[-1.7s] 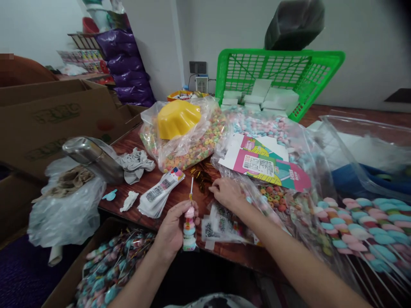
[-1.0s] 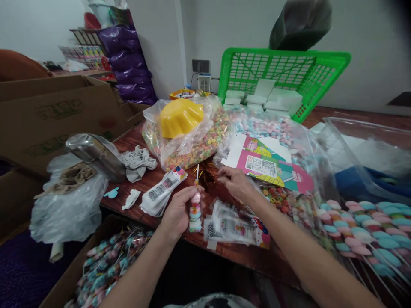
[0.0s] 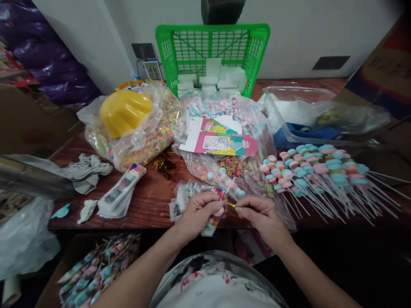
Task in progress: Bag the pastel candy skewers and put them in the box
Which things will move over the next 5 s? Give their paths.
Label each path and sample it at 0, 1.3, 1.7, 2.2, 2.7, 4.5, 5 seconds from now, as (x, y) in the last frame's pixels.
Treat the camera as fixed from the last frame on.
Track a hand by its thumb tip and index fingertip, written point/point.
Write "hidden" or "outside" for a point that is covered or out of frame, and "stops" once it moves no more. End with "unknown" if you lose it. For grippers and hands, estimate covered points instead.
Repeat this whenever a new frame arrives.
bagged pastel candy skewer: (214, 219) (219, 253) (218, 258) (230, 195) (241, 204) hidden hidden
gold twist tie: (232, 205) (240, 232) hidden hidden hidden hidden hidden
left hand: (225, 204)/(225, 210) (245, 245)/(239, 250) (247, 271)/(239, 270) (247, 193)/(250, 191) (243, 205)/(248, 194) (206, 201)/(210, 204) (207, 198)/(210, 200)
right hand: (238, 210)/(237, 213) (252, 243)/(241, 248) (248, 266)/(240, 272) (256, 184)/(250, 190) (250, 207)/(249, 216) (335, 212)/(333, 203) unknown

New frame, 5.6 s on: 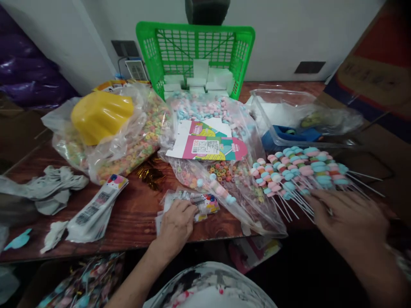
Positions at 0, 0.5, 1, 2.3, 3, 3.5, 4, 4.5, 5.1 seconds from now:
pastel candy skewer with white end: hidden hidden hidden (218, 211) (237, 229) (242, 229) (248, 241) (240, 231) (228, 239)
clear printed candy bag: (196, 207) (195, 208) (195, 207) (193, 210) (215, 230) (221, 227) (226, 235) (233, 232) (226, 243)
left hand: (194, 210)/(197, 212) (192, 207)/(196, 205) (192, 205)/(195, 205) (196, 213)/(201, 202) (233, 247)/(226, 229) (230, 235)/(227, 228) (242, 257)/(238, 236) (235, 247)/(247, 221) (247, 283)/(240, 208)
right hand: (308, 196)/(310, 192) (294, 189)/(297, 194) (297, 186)/(296, 185) (261, 219)/(245, 215) (289, 231)/(269, 227) (298, 234)/(276, 236) (305, 252)/(280, 245) (294, 232)/(273, 231) (261, 235)/(252, 239)

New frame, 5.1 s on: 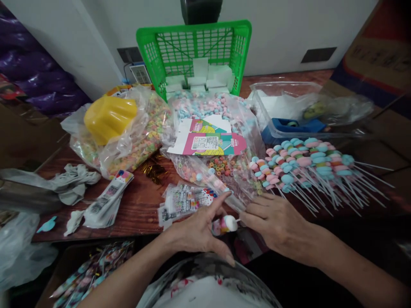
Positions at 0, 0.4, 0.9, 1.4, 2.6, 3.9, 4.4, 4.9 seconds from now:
pastel candy skewer with white end: (221, 226) (222, 217) (218, 223) (216, 221) (170, 244) hidden hidden outside
clear printed candy bag: (217, 228) (218, 218) (218, 223) (216, 221) (170, 244) hidden hidden outside
left hand: (235, 265)/(235, 198) (229, 237)/(231, 222) (235, 228)/(237, 213) (224, 206)/(224, 212) (182, 210)/(187, 227) (189, 233)/(193, 237) unknown
right hand: (252, 222)/(243, 226) (258, 209)/(245, 211) (240, 209)/(236, 213) (239, 205)/(229, 208) unknown

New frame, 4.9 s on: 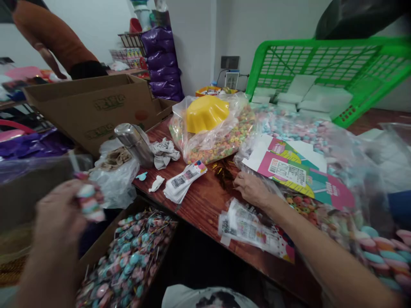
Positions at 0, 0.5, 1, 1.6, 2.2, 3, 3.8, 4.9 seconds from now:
pastel candy skewer with white end: (90, 202) (193, 218) (206, 227) (268, 235) (281, 235) (294, 307) outside (311, 291)
clear printed candy bag: (90, 202) (193, 218) (206, 227) (268, 235) (281, 235) (294, 307) outside (311, 291)
gold twist tie: hidden hidden hidden (269, 213) (281, 219) (332, 300) hidden (327, 257)
left hand: (109, 177)/(112, 178) (198, 196)/(198, 201) (215, 204)/(215, 209) (274, 219)/(274, 220) (293, 228)/(291, 239) outside outside (327, 261)/(319, 265)
right hand: (238, 185)/(236, 189) (243, 185)/(243, 187) (245, 186)/(245, 187) (278, 218)/(262, 211) (290, 237)/(289, 242) outside/(385, 300) outside (351, 271)/(337, 271)

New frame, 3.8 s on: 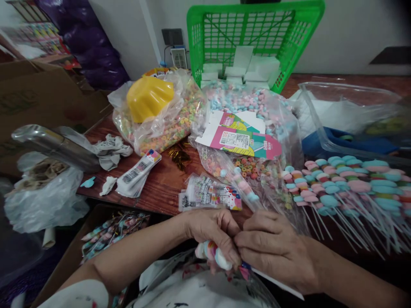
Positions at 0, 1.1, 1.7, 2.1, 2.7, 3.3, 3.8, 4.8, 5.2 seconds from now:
pastel candy skewer with white end: (216, 255) (229, 228) (240, 206) (221, 203) (170, 230) hidden hidden hidden hidden
clear printed candy bag: (216, 255) (229, 228) (240, 206) (221, 203) (170, 230) hidden hidden hidden hidden
pastel candy skewer with pink end: hidden hidden hidden hidden hidden hidden hidden (262, 205) (318, 205)
left hand: (240, 265)/(241, 265) (239, 202)/(239, 207) (244, 202)/(208, 136) (230, 209)/(230, 188) (183, 237)/(183, 233) (169, 227)/(178, 218) (216, 197)/(224, 199) (213, 193)/(214, 198) (247, 177)/(249, 175)
right hand: (253, 268)/(239, 263) (253, 203)/(244, 207) (241, 216)/(246, 228) (234, 199)/(236, 211) (178, 219)/(177, 227) (210, 261)/(206, 263) (355, 221)/(345, 217) (294, 228)/(287, 223) (356, 242)/(350, 239)

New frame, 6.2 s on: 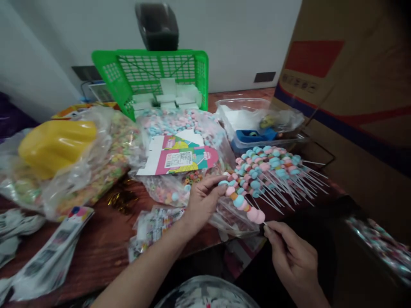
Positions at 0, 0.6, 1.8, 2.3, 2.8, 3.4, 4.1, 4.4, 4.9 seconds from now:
pastel candy skewer with pink end: (242, 204) (224, 222) (214, 240) (211, 239) (219, 228) (198, 236) (186, 242) (185, 240) (174, 249)
clear printed candy bag: hidden hidden hidden hidden (163, 248) (166, 237) (165, 240) (166, 239) (170, 248)
left hand: (229, 186)/(230, 179) (215, 211)/(216, 200) (205, 216)/(211, 207) (198, 220)/(204, 197) (154, 254)/(162, 244) (156, 239)/(165, 234) (155, 244)/(166, 240) (164, 250)/(168, 224) (169, 253)/(172, 246)
right hand: (271, 233)/(265, 228) (245, 252)/(236, 238) (245, 269)/(236, 254) (241, 269)/(235, 255) (240, 262)/(235, 249) (227, 243)/(215, 238) (218, 239)/(203, 239) (217, 240)/(203, 239) (210, 245)/(193, 245)

